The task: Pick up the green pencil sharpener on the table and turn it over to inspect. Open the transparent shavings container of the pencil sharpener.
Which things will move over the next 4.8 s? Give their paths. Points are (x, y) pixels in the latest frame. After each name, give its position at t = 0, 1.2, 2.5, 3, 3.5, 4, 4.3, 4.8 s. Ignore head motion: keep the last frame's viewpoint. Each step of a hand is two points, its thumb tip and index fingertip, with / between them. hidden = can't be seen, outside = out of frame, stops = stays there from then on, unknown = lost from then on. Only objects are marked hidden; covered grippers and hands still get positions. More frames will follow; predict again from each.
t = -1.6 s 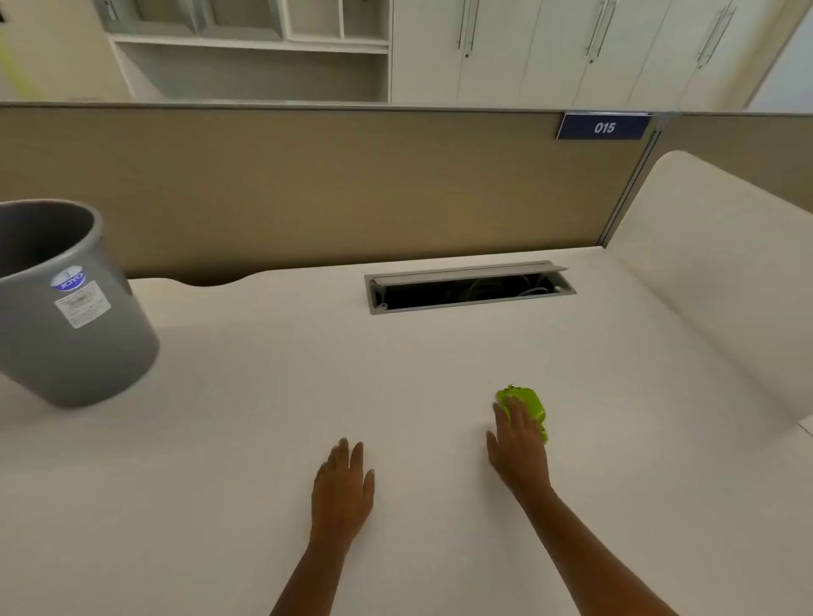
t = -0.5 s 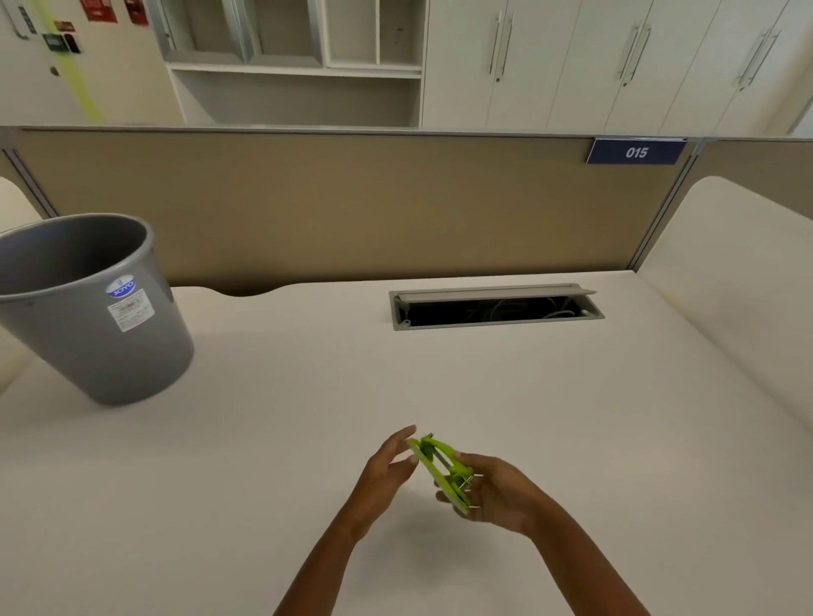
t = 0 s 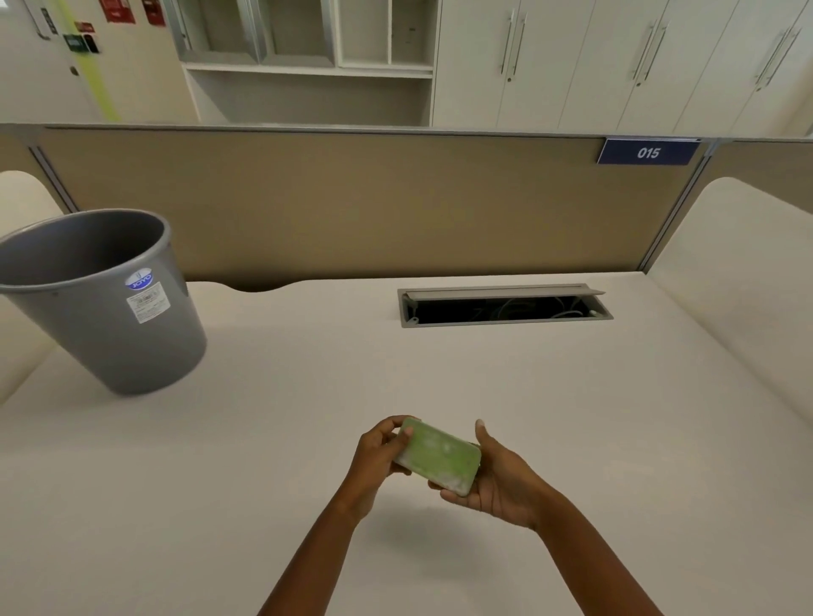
green hole punch (pencil sharpener): (440, 455) (427, 417) (433, 444) (430, 434) (424, 431) (416, 434) (412, 432) (388, 412)
left hand: (412, 428)/(424, 426) (399, 408)/(434, 399) (398, 409)/(429, 411) (389, 395)/(430, 398) (399, 391)/(430, 406) (393, 400)/(421, 412) (395, 401)/(418, 411) (362, 378)/(396, 386)
right hand: (472, 422)/(434, 452) (415, 432)/(415, 389) (431, 414)/(421, 409) (430, 405)/(420, 403) (435, 380)/(425, 395) (428, 391)/(418, 401) (425, 391)/(413, 400) (417, 416)/(403, 427)

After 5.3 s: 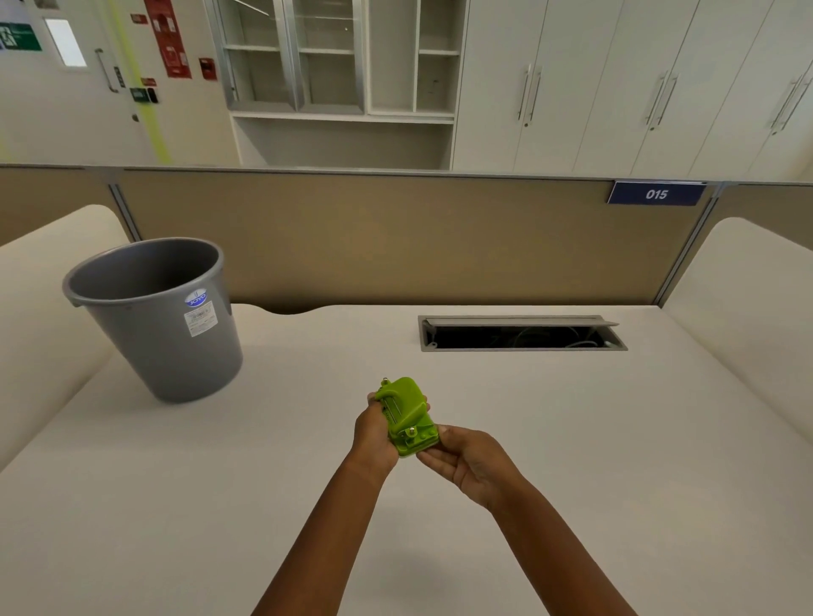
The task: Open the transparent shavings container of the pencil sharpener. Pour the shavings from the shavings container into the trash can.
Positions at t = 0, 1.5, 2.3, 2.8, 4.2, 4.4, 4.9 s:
green hole punch (pencil sharpener): (406, 417) (361, 382) (311, 380) (291, 373) (223, 299) (222, 296) (229, 288)
left hand: (381, 389)/(419, 394) (339, 388)/(363, 370) (286, 378)/(310, 367) (271, 377)/(288, 365) (168, 300)/(171, 296) (170, 304)/(176, 300) (177, 298)/(180, 296)
right hand: (435, 438)/(416, 434) (369, 368)/(371, 381) (299, 359)/(307, 367) (284, 352)/(290, 359) (224, 284)/(229, 287) (224, 282)/(228, 283) (229, 274)/(235, 275)

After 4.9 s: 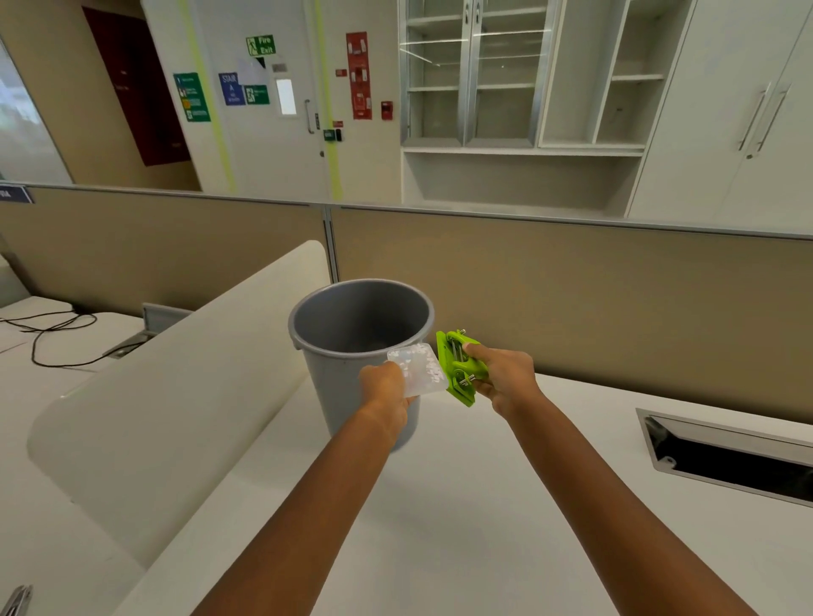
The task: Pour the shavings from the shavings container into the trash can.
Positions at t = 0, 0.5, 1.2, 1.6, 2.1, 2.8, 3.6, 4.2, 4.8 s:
green hole punch (pencil sharpener): (460, 367) (467, 384) (469, 408) (474, 411) (480, 412) (478, 417) (473, 423) (474, 468) (499, 467)
transparent plastic shavings tray: (417, 370) (374, 318) (387, 311) (405, 320) (400, 308) (393, 312) (390, 296) (387, 294) (396, 300)
left hand: (401, 370)/(397, 362) (352, 310)/(349, 310) (375, 296)/(370, 295) (389, 304)/(386, 308) (381, 303)/(378, 301) (383, 312)/(378, 311) (375, 302)/(370, 300) (374, 304)/(368, 299) (384, 302)/(383, 299)
right hand: (460, 348)/(471, 353) (467, 364)/(476, 367) (470, 388)/(478, 391) (474, 389)/(478, 392) (480, 392)/(490, 394) (476, 395)/(483, 396) (471, 401)/(477, 399) (470, 449)/(474, 449) (496, 446)/(501, 447)

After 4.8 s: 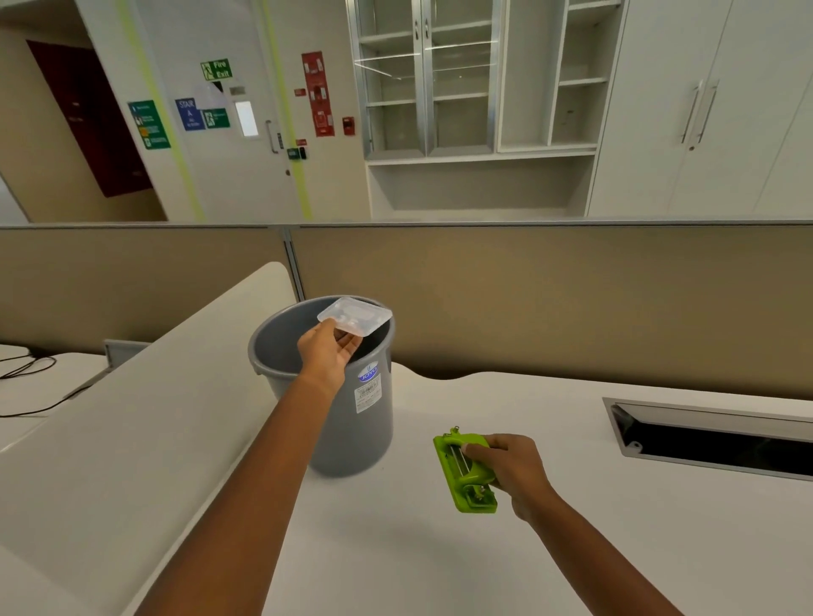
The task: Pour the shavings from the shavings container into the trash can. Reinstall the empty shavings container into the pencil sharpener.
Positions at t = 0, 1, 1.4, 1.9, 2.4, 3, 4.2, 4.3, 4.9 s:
green hole punch (pencil sharpener): (466, 472) (693, 534) (741, 601) outside outside outside outside outside outside
transparent plastic shavings tray: (354, 316) (640, 525) (724, 612) hidden hidden hidden hidden hidden hidden
left hand: (341, 319)/(341, 316) (618, 487)/(625, 484) (682, 552)/(700, 555) (698, 579)/(717, 575) (717, 608)/(735, 593) outside outside outside (700, 599)/outside
right hand: (462, 451)/(467, 452) (687, 497)/(685, 482) (740, 559)/(734, 536) (751, 590)/(745, 561) (757, 606)/(754, 580) (767, 584)/(732, 568) outside outside outside

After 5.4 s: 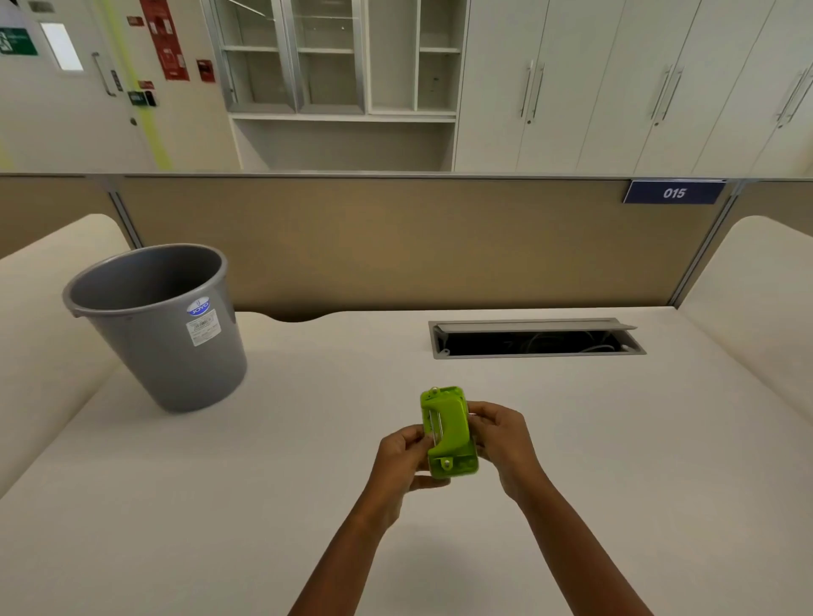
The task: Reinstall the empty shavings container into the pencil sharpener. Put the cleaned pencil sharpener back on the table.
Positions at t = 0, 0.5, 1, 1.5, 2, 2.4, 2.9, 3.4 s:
green hole punch (pencil sharpener): (448, 432) (428, 411) (435, 419) (451, 430) (442, 426) (441, 429) (443, 445) (521, 481)
left hand: (437, 430)/(451, 432) (416, 415)/(429, 410) (423, 418)/(436, 416) (435, 467)/(444, 450) (427, 469)/(435, 453) (423, 460)/(437, 449) (424, 476)/(435, 468) (458, 499)/(453, 481)
right hand: (462, 416)/(446, 410) (452, 441)/(442, 435) (464, 398)/(439, 421) (460, 413)/(446, 426) (449, 413)/(438, 422) (447, 416)/(436, 418) (450, 434)/(448, 435) (530, 470)/(537, 481)

